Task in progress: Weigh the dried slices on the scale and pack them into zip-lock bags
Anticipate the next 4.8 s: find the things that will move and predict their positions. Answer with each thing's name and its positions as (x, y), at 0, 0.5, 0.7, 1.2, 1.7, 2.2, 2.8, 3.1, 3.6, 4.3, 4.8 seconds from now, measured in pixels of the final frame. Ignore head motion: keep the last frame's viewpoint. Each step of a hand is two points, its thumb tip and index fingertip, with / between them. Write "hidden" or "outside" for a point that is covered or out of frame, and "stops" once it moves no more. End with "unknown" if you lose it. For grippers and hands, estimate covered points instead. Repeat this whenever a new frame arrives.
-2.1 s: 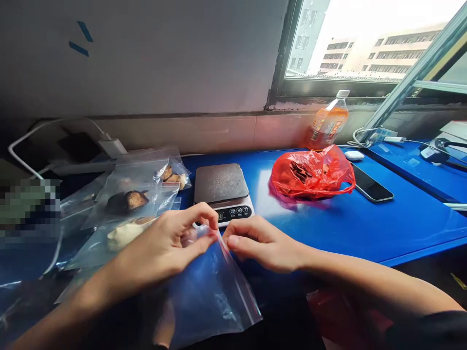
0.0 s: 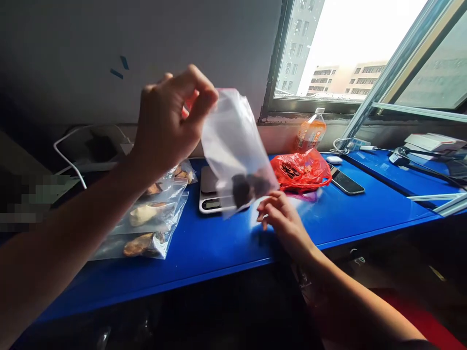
clear zip-lock bag: (237, 156) (345, 150) (392, 161) (319, 152) (417, 76) (204, 148) (212, 192) (209, 227) (220, 241) (221, 248) (215, 226)
left hand: (220, 97)/(215, 111) (289, 139)/(286, 131) (290, 183)/(292, 176) (286, 134)/(284, 138) (259, 177)/(257, 174) (185, 158)/(191, 164) (173, 172)/(179, 184) (196, 185)/(197, 201) (210, 193)/(203, 208) (215, 201)/(206, 215) (193, 183)/(184, 204)
right hand: (268, 204)/(265, 193) (337, 180)/(339, 175) (372, 182)/(384, 178) (314, 147)/(316, 146) (417, 82)/(404, 81) (235, 163)/(233, 168) (249, 168)/(238, 183) (234, 175)/(233, 179) (229, 186)/(223, 181) (220, 198)/(222, 194) (237, 178)/(244, 172)

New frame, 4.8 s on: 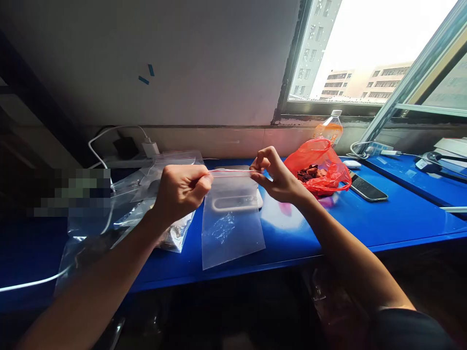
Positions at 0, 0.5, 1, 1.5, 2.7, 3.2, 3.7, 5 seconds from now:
clear zip-lock bag: (232, 217) (232, 189) (288, 193) (285, 202) (281, 204) stops
clear zip-lock bag: (155, 183) (155, 183) (155, 183) (163, 176) (178, 171) (206, 177) (202, 177) (228, 216)
left hand: (209, 177)/(200, 197) (198, 166)/(197, 183) (200, 170)/(201, 175) (168, 172)/(166, 159) (171, 160)/(176, 154) (192, 162)/(202, 154) (193, 166)/(208, 158) (236, 201)/(236, 205)
right hand: (251, 175)/(258, 169) (257, 164)/(255, 155) (288, 170)/(291, 175) (281, 168)/(289, 168) (301, 165)/(295, 153) unknown

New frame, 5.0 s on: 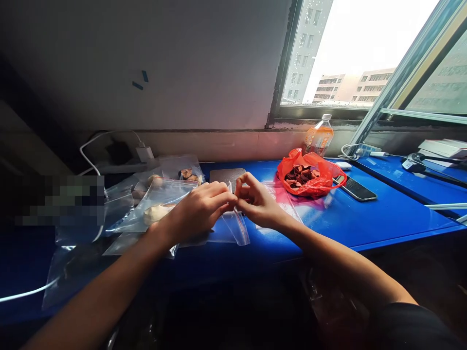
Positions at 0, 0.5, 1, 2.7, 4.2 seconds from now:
clear zip-lock bag: (223, 219) (223, 217) (218, 212) (319, 148) (223, 157)
left hand: (231, 204)/(232, 208) (230, 202)/(236, 201) (250, 224)/(246, 179) (236, 202)/(233, 200) (184, 164)/(187, 172)
right hand: (235, 202)/(241, 193) (233, 209)/(229, 193) (247, 208)/(240, 173) (323, 143)/(326, 149) (256, 152)/(253, 161)

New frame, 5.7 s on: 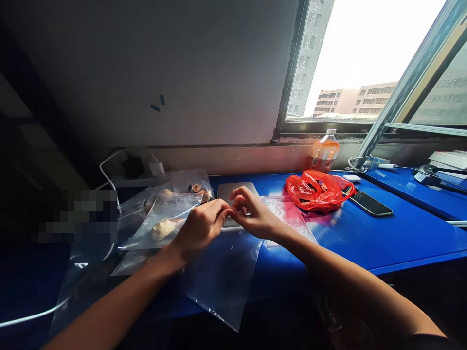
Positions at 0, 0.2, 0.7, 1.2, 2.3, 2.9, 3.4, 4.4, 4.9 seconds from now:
clear zip-lock bag: (223, 272) (213, 254) (189, 232) (219, 229) (289, 219) stops
clear zip-lock bag: (162, 226) (162, 226) (162, 226) (162, 226) (176, 224) (207, 242) (200, 248) (250, 188) (378, 176)
left hand: (230, 210)/(231, 215) (222, 199)/(222, 205) (194, 180)/(190, 184) (197, 182)/(201, 190) (198, 199)/(200, 202) (234, 223)/(235, 226) (228, 219)/(229, 222) (223, 152)/(221, 153) (321, 176)/(321, 179)
right hand: (228, 214)/(231, 202) (232, 209)/(234, 202) (245, 214)/(231, 210) (246, 180)/(242, 195) (252, 188)/(256, 183) (238, 229)/(234, 215) (230, 230)/(236, 228) (294, 197)/(275, 202) (371, 206)/(359, 206)

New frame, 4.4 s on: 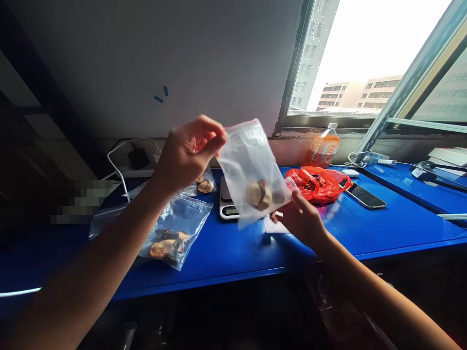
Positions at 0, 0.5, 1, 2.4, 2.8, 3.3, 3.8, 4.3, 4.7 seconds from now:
clear zip-lock bag: (252, 173) (366, 167) hidden (295, 125) (225, 166) (232, 213) (225, 226) (228, 229) (226, 234)
left hand: (227, 142)/(225, 143) (317, 167)/(316, 170) (308, 184)/(309, 185) (247, 179)/(247, 180) (193, 156)/(201, 164) (213, 181)/(212, 196) (230, 190)/(230, 199) (233, 194)/(230, 203) (233, 197)/(230, 204)
right hand: (292, 186)/(274, 192) (361, 196)/(351, 197) unknown

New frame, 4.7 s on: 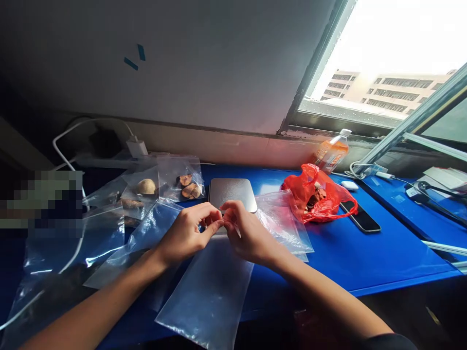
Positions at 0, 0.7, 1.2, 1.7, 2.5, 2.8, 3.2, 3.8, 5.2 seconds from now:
clear zip-lock bag: (212, 287) (209, 267) (202, 240) (201, 226) (283, 227) (286, 231) stops
clear zip-lock bag of brown slices: (139, 251) (139, 251) (139, 251) (139, 251) (139, 251) (139, 251) (152, 264) (187, 284) (190, 286)
left hand: (225, 221)/(221, 228) (217, 215)/(215, 226) (197, 196)/(194, 201) (172, 184)/(168, 185) (193, 206)/(192, 201) (187, 217)/(188, 209) (184, 219)/(184, 216) (220, 225)/(218, 226) (214, 232)/(214, 232)
right hand: (225, 228)/(221, 215) (225, 226)/(222, 217) (238, 209)/(237, 200) (267, 195)/(267, 187) (290, 204)/(293, 200) (282, 208)/(286, 197) (227, 223)/(225, 226) (228, 231)/(229, 215) (228, 231)/(224, 237)

